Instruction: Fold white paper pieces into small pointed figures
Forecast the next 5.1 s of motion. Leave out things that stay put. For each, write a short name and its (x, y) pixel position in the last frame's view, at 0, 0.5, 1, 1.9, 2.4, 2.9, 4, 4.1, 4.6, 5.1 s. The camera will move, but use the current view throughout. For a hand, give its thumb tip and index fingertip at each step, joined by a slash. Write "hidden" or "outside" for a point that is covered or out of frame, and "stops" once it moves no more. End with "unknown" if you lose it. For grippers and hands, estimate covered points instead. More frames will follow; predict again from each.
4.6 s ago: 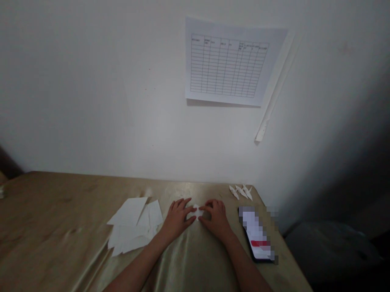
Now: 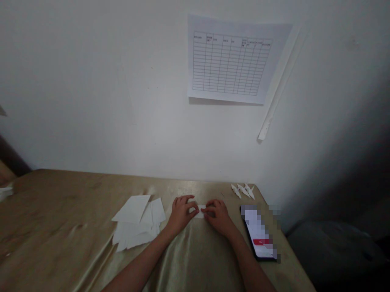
left hand: (197, 211)/(198, 210) (197, 210)/(198, 210) (197, 210)/(199, 209) (199, 215)/(200, 210) (194, 212)/(197, 207) (193, 212)/(198, 208) (192, 211)/(197, 210) (193, 212)/(197, 211) (199, 219)/(197, 211) (200, 222)/(196, 211)

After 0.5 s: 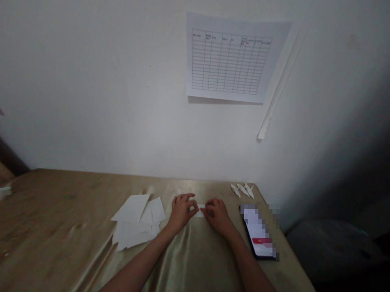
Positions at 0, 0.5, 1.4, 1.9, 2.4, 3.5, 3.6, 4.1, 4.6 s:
left hand: (196, 209)/(197, 209) (197, 210)/(198, 209) (198, 215)/(199, 209) (193, 212)/(196, 206) (192, 211)/(197, 207) (192, 211)/(196, 210) (192, 212)/(196, 210) (199, 219)/(196, 211) (199, 221)/(195, 210)

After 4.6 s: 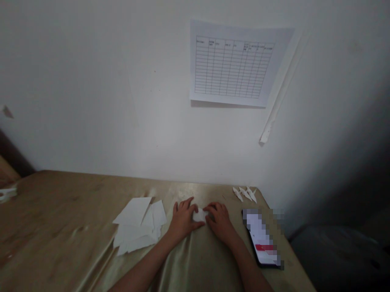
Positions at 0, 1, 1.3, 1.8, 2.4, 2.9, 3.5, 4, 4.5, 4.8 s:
left hand: (201, 225)/(197, 214) (194, 215)/(198, 211) (193, 214)/(198, 211) (193, 213)/(198, 211) (194, 213)/(197, 211) (195, 215)/(198, 211) (197, 221)/(196, 213) (195, 220)/(199, 212) (196, 218)/(196, 212) (197, 214)/(196, 210)

